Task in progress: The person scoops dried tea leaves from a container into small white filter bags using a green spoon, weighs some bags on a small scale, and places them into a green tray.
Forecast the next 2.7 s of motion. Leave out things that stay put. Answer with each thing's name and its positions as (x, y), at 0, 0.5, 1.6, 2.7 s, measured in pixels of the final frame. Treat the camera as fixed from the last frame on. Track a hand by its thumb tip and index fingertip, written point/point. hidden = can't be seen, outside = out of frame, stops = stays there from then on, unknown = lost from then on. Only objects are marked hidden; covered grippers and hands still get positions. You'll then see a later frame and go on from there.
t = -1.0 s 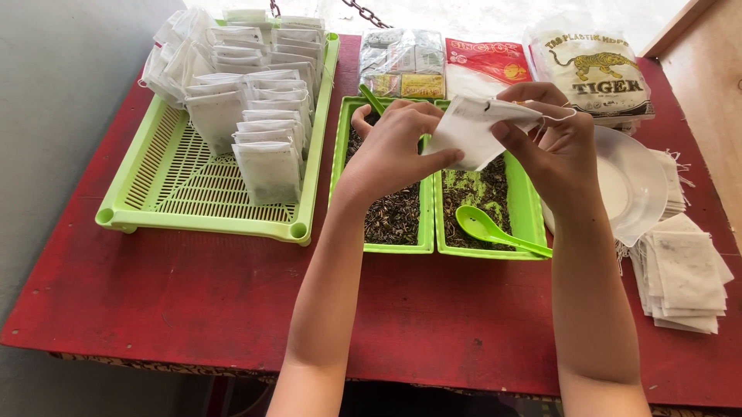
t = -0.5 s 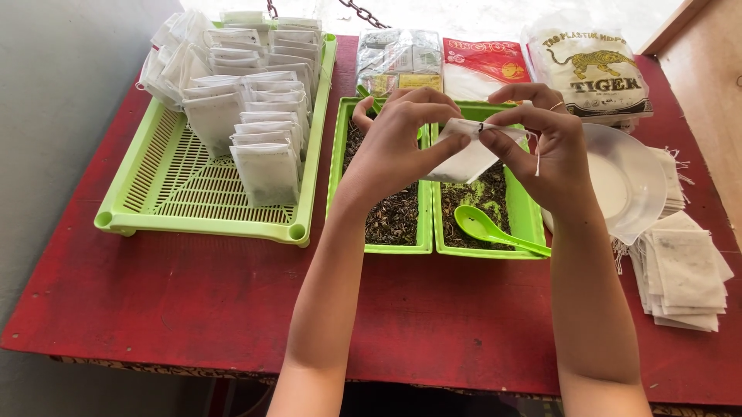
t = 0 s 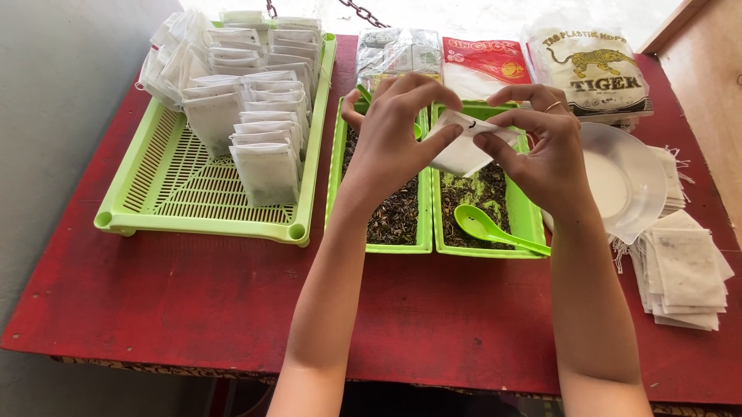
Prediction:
small white filter bag: (468, 144) (474, 151) (440, 163) (457, 167)
left hand: (461, 128)/(461, 113) (467, 135)/(463, 135) (455, 140)/(451, 146) (462, 151)/(452, 147)
right hand: (476, 136)/(482, 125) (463, 140)/(484, 136) (453, 155)/(457, 141) (471, 146)/(474, 142)

